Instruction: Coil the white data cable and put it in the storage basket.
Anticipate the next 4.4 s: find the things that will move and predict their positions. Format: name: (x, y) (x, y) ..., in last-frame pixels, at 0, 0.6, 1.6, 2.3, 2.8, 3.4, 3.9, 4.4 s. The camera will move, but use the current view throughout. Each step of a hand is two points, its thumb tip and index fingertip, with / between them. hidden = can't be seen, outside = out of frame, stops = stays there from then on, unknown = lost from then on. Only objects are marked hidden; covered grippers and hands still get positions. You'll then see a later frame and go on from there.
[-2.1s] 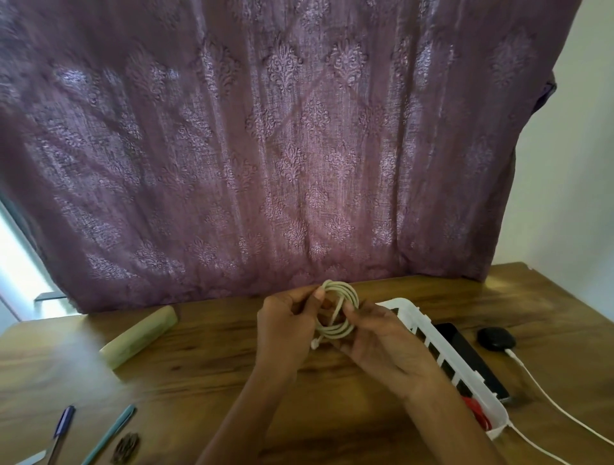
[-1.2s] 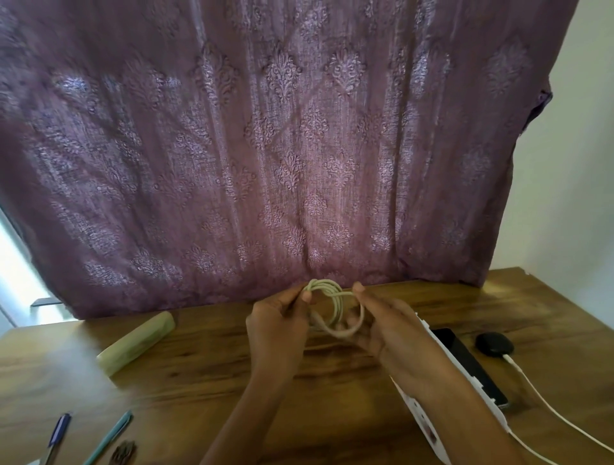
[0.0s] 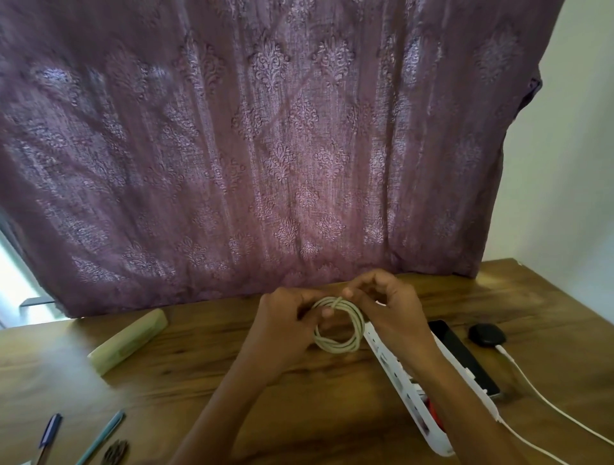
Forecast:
coiled off-white data cable: (338, 324) (328, 320) (317, 307) (313, 311) (324, 311) stops
left hand: (330, 306)/(343, 301) (319, 305)/(333, 298) (307, 300)/(318, 288) (299, 300)/(307, 287) (309, 309)/(323, 303) (312, 308)/(315, 294) (306, 309)/(315, 309) (311, 307)/(324, 303)
right hand: (344, 289)/(343, 294) (334, 321)/(333, 305) (319, 315)/(323, 318) (330, 303)/(336, 317) (354, 303)/(348, 300) (333, 318)/(328, 316) (328, 319)/(315, 325) (344, 312)/(332, 314)

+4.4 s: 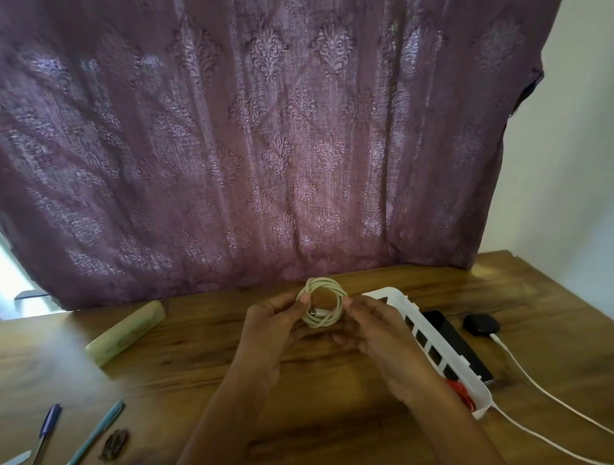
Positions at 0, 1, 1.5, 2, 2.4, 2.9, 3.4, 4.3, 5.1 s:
coiled off-white data cable: (321, 302) (396, 302) (378, 311) (383, 312) (383, 312) (388, 302) (501, 248) (556, 286) (564, 285)
white plastic storage basket: (429, 347) (429, 347) (429, 347) (429, 347) (420, 348) (427, 344) (562, 292) outside outside
left hand: (310, 295)/(323, 292) (383, 319)/(368, 305) (387, 330)/(371, 310) (398, 327)/(378, 311) (412, 363)/(402, 340) (412, 358)/(399, 334) (549, 303)/(535, 276) (612, 329)/(587, 310) outside/(579, 303)
right hand: (343, 301)/(330, 302) (404, 302)/(406, 302) (389, 307)/(389, 306) (403, 302)/(397, 292) (438, 352)/(437, 330) (466, 350)/(451, 330) outside/(599, 283) outside outside

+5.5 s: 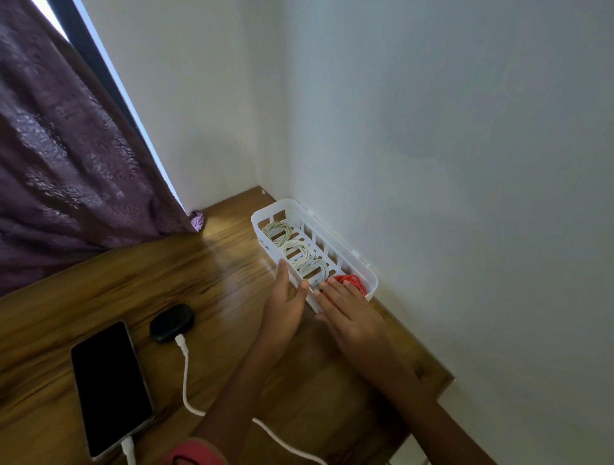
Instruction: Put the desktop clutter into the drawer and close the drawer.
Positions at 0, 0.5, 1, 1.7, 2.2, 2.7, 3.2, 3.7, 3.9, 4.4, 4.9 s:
white plastic storage basket: (313, 256) (200, 436) stops
left hand: (306, 279)/(283, 253) (177, 384)/(138, 333) unknown
right hand: (322, 310)/(317, 289) (208, 392)/(210, 352) unknown

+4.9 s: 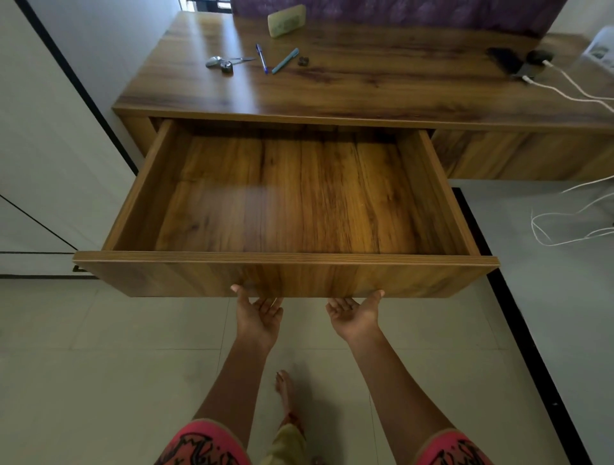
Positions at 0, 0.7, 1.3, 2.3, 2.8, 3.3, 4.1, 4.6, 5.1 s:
wooden desk drawer: (288, 211) (308, 257) stops
pen with purple-blue cap: (262, 58) (262, 58) (262, 58) (281, 70) (334, 141) (374, 227) hidden hidden hidden
light blue pen: (285, 60) (285, 60) (287, 58) (294, 87) (345, 150) (405, 223) (413, 229) stops
small dark hair clip: (303, 61) (303, 61) (303, 61) (303, 61) (303, 61) (303, 61) (303, 61) (303, 61) (300, 82)
metal spoon: (228, 61) (228, 61) (228, 61) (228, 61) (228, 61) (228, 61) (228, 61) (234, 62) (242, 72)
small round metal keychain: (226, 67) (226, 67) (226, 67) (226, 67) (226, 67) (226, 67) (226, 67) (226, 67) (240, 83)
left hand: (236, 283)/(267, 298) (266, 101)/(291, 129) (240, 56)/(231, 49) (249, 87)/(243, 74) (344, 139)/(350, 139) (383, 226)/(380, 233) (318, 121)/(315, 129) (236, 68)/(222, 50) (232, 80)/(230, 69)
right hand: (378, 285)/(338, 294) (327, 122)/(313, 124) (262, 36)/(270, 41) (284, 71)/(289, 73) (344, 148)/(345, 141) (408, 215)/(406, 215) (335, 117)/(335, 120) (284, 69)/(295, 48) (298, 75)/(294, 62)

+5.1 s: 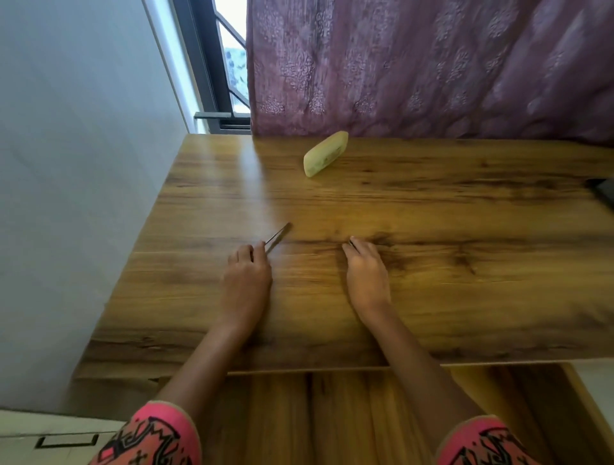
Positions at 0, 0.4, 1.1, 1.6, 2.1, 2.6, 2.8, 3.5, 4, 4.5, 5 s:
small dark hair clip: (366, 280) (373, 338) outside stops
metal spoon: (272, 241) (306, 308) outside outside outside outside outside stops
small round metal keychain: (280, 301) (307, 355) outside outside outside stops
pale green glasses case: (325, 153) (325, 153) (325, 153) (325, 153) (325, 153) (325, 153) (325, 153) (325, 153) (329, 153) (327, 165) (353, 242)
left hand: (261, 266)/(258, 250) (293, 340)/(305, 335) outside outside outside outside outside (307, 182)/(296, 165) (321, 156)/(316, 140) (316, 167)/(318, 153) (323, 260)/(333, 232)
right hand: (357, 257)/(348, 233) (376, 357)/(372, 345) outside outside outside outside outside (351, 182)/(344, 137) (344, 160)/(322, 133) (333, 154)/(321, 145) (359, 255)/(356, 211)

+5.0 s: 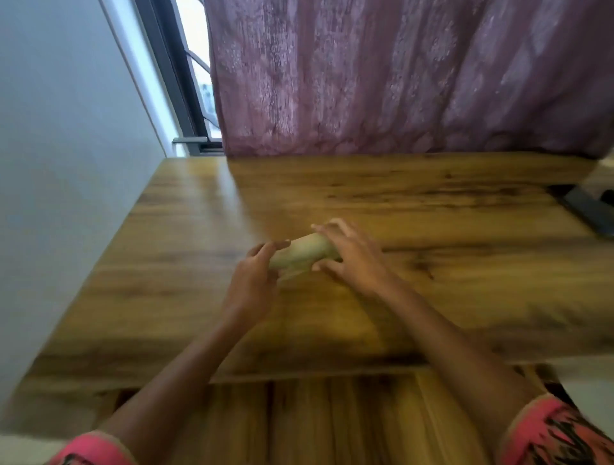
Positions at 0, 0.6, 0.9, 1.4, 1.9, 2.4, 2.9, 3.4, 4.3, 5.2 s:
wooden desk drawer: (317, 422) (317, 422) (317, 422) (317, 422) (317, 422) (317, 422) outside outside (311, 384) (310, 375)
pale green glasses case: (305, 253) outside (334, 439) (332, 428) outside outside outside outside hidden hidden
left hand: (277, 272)/(286, 244) outside/(285, 435) (301, 461)/(286, 406) (301, 446)/(277, 395) outside outside outside outside (280, 441)/(272, 378) (288, 438)/(283, 382)
right hand: (312, 267)/(309, 223) outside/(366, 418) (353, 458)/(367, 393) (349, 444)/(365, 380) outside/(390, 457) outside outside outside (331, 435)/(368, 369) (337, 435)/(362, 379)

